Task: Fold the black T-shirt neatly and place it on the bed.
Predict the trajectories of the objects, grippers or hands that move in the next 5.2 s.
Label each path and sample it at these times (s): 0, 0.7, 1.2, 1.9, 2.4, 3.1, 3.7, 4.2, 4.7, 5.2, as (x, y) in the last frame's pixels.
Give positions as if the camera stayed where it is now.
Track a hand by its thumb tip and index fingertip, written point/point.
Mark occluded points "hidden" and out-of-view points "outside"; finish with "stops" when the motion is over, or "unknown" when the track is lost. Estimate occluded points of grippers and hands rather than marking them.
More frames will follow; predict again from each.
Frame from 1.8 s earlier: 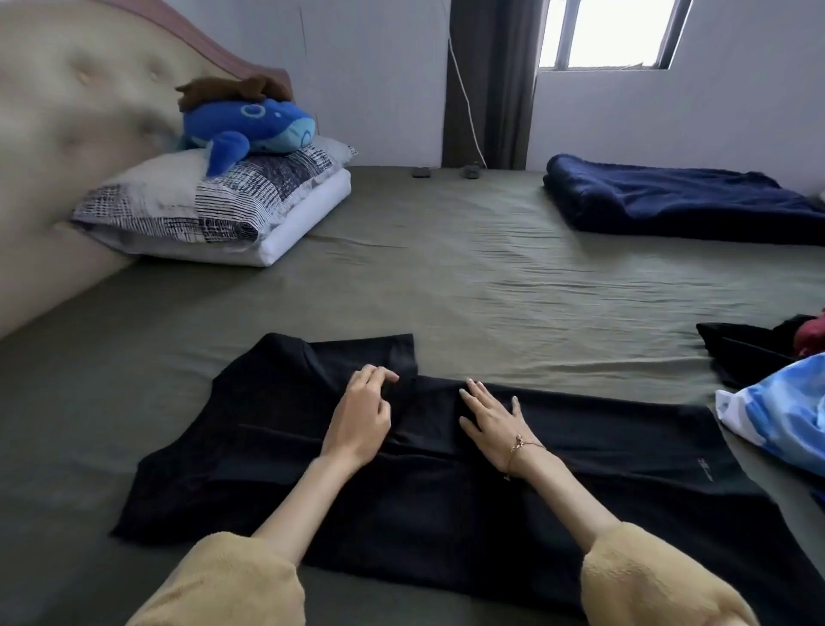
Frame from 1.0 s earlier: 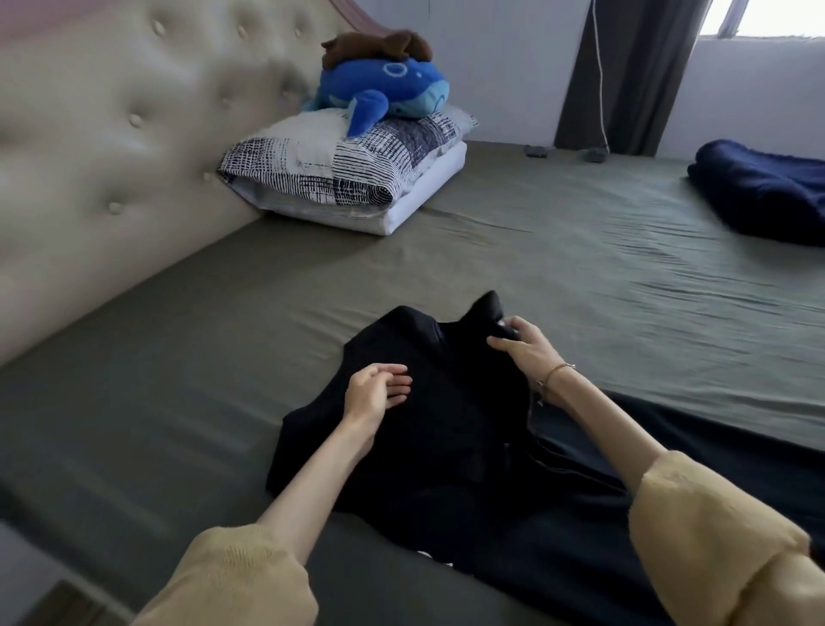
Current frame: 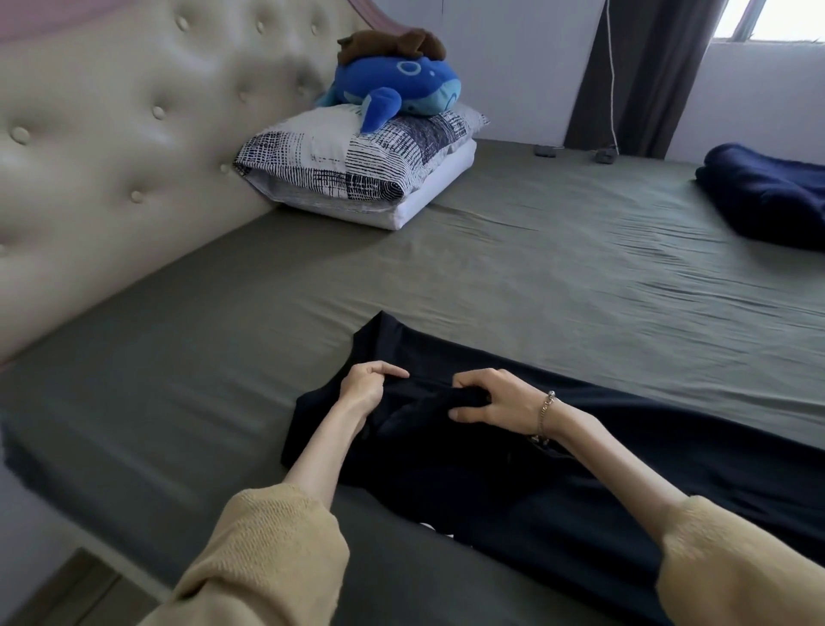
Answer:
black T-shirt with white lettering: (535, 471) (519, 470) (532, 471) (546, 476) (534, 481) (539, 478) (539, 478) (539, 478) (545, 471) (510, 460)
left hand: (373, 380)/(407, 380) (380, 366)/(397, 370) (389, 372)/(395, 381) (387, 372)/(378, 381) (444, 374)/(446, 349) (491, 408)/(489, 371) (741, 519)/(720, 464) (752, 531)/(770, 496) outside (743, 490)/(749, 464)
right hand: (446, 415)/(462, 407) (454, 366)/(463, 343) (478, 380)/(524, 396) (512, 395)/(527, 377) (512, 390)/(510, 376) (524, 414)/(527, 378) (820, 533)/outside outside outside outside

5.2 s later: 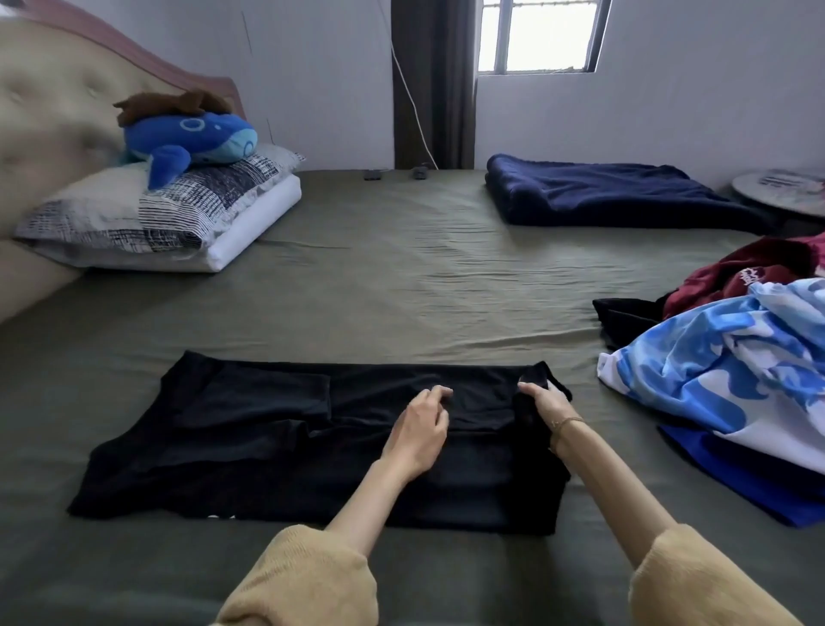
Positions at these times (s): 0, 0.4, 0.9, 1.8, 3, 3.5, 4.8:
black T-shirt with white lettering: (335, 445) (323, 447) (322, 422) (299, 442) (361, 445) (449, 448) (407, 442)
left hand: (442, 406)/(451, 388) (336, 381)/(355, 383) (190, 370)/(211, 381) (223, 401)/(228, 378) (400, 432)/(398, 390) (511, 435)/(500, 410) (345, 407)/(332, 412)
right hand: (513, 387)/(514, 385) (340, 383)/(352, 365) (171, 390)/(212, 367) (300, 390)/(306, 376) (460, 402)/(470, 408) (567, 413)/(574, 419) (433, 405)/(445, 390)

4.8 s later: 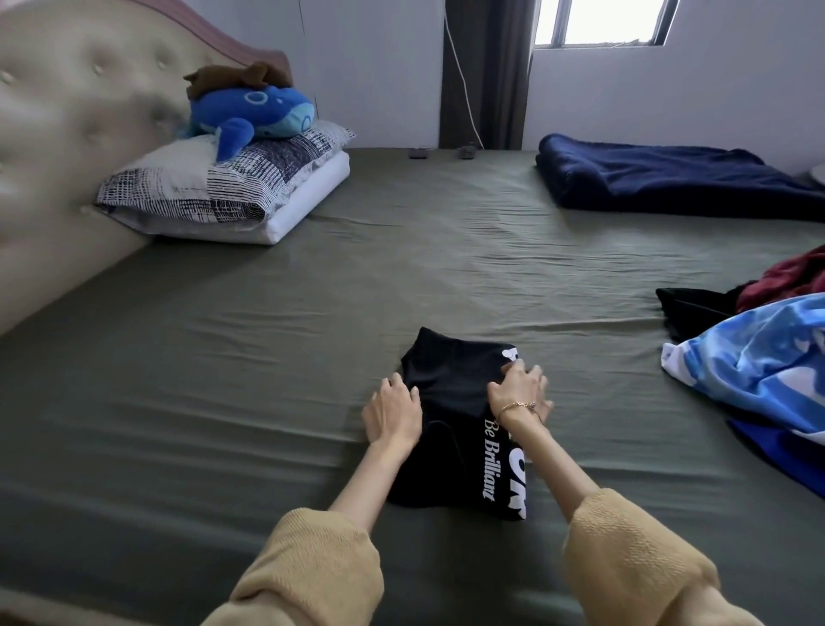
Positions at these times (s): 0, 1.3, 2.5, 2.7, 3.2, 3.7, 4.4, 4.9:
black T-shirt with white lettering: (458, 419) (454, 427) (496, 396) (459, 425) (452, 432) (407, 422) (115, 388) (118, 417)
left hand: (411, 380)/(396, 384) (414, 481)/(379, 404) (436, 401)/(449, 403) (374, 406)/(389, 410) (409, 395)/(385, 408) (370, 383)/(369, 381) (86, 374)/(85, 336) (112, 434)/(117, 446)
right hand: (497, 384)/(508, 371) (470, 441)/(527, 418) (427, 355)/(434, 341) (396, 433)/(401, 397) (478, 406)/(527, 414) (416, 384)/(432, 377) (160, 347)/(188, 334) (167, 434)/(192, 426)

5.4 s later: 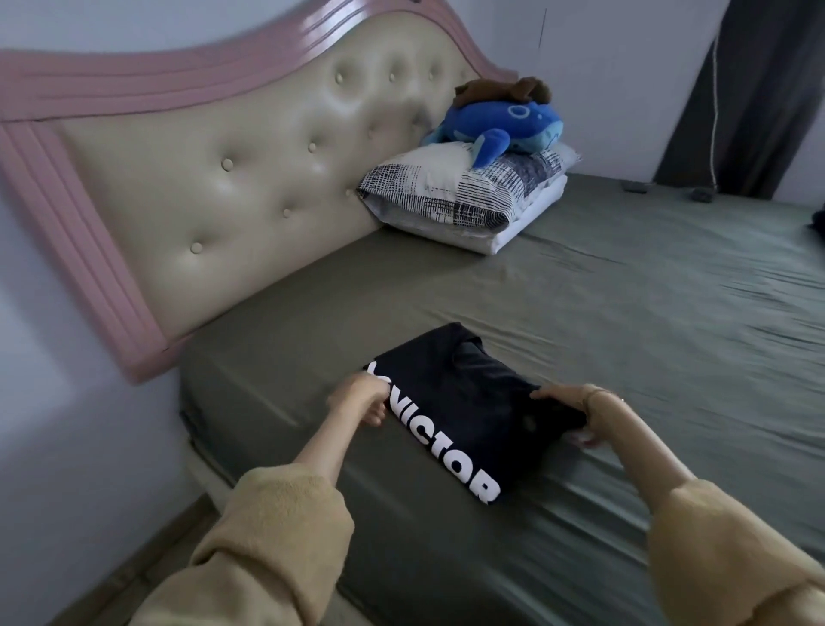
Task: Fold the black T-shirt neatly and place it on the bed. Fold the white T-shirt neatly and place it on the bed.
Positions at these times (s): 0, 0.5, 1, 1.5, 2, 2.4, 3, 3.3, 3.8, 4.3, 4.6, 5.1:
black T-shirt with white lettering: (462, 407) (465, 406) (405, 378) (379, 384) (373, 384) (412, 390) stops
left hand: (381, 392)/(387, 410) (434, 343)/(402, 341) (345, 383)/(352, 383) (328, 397)/(321, 396) (466, 370)/(428, 349) outside outside outside outside (632, 397)/(642, 382) (729, 469)/(634, 399) (808, 426)/(815, 449)
right hand: (522, 398)/(546, 414) (523, 408)/(529, 411) (447, 313)/(462, 319) (432, 324)/(445, 315) (575, 367)/(578, 359) outside outside outside outside outside outside outside

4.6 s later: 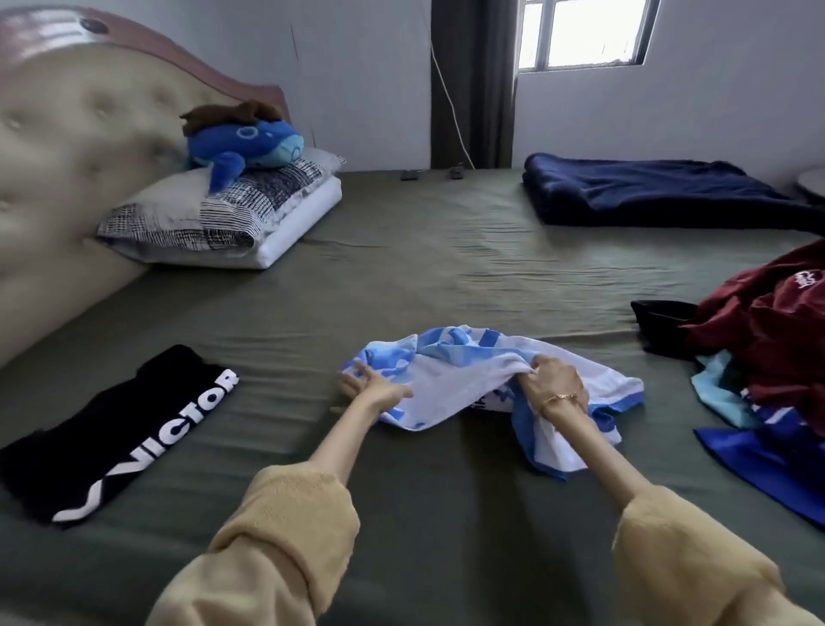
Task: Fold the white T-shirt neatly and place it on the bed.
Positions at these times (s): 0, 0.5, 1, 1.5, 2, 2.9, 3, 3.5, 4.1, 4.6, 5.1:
white and blue T-shirt: (483, 381) (499, 368) (502, 362) (512, 398) (502, 432) (518, 450) (517, 450) (551, 479) (567, 378) (486, 367) (488, 368)
left hand: (412, 390)/(351, 362) (426, 344)/(434, 358) (418, 312)/(407, 332) (443, 407)/(422, 405) (373, 477)/(370, 469) (453, 426)/(455, 431) (472, 413)/(480, 408) (533, 433)/(535, 421) (487, 258)/(480, 262) (447, 380)/(445, 372) (467, 393)/(463, 389)
right hand: (524, 365)/(529, 371) (547, 322)/(543, 318) (581, 317)/(581, 317) (611, 374)/(600, 363) (627, 502)/(607, 502) (594, 472)/(623, 473) (577, 456)/(600, 459) (577, 419)/(586, 408) (633, 362)/(650, 351) (563, 447)/(572, 406) (523, 451)/(527, 433)

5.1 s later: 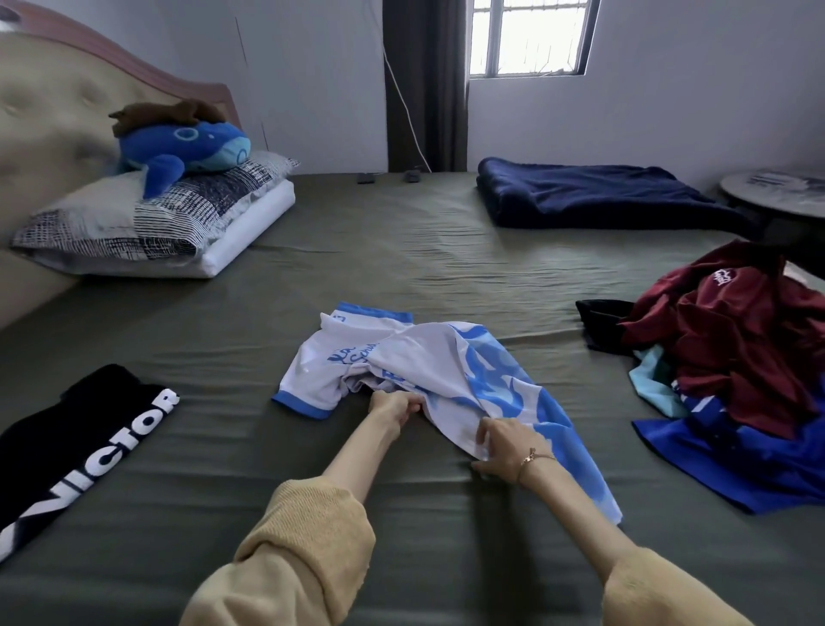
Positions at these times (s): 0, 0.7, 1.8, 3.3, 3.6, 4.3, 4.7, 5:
white and blue T-shirt: (438, 374) (416, 369) (418, 382) (443, 384) (455, 383) (470, 385) (457, 410) (448, 398)
left hand: (421, 399)/(416, 395) (453, 393)/(442, 385) (495, 402)/(530, 376) (493, 402)/(501, 384) (474, 365)/(468, 375) (465, 371)/(465, 384) (530, 351)/(508, 357) (438, 367)/(428, 371)
right hand: (476, 453)/(480, 435) (525, 391)/(518, 377) (509, 410)/(513, 390) (522, 361)/(532, 367) (557, 324)/(562, 319) (620, 322)/(613, 320) (507, 363)/(510, 353) (511, 331)/(519, 334)

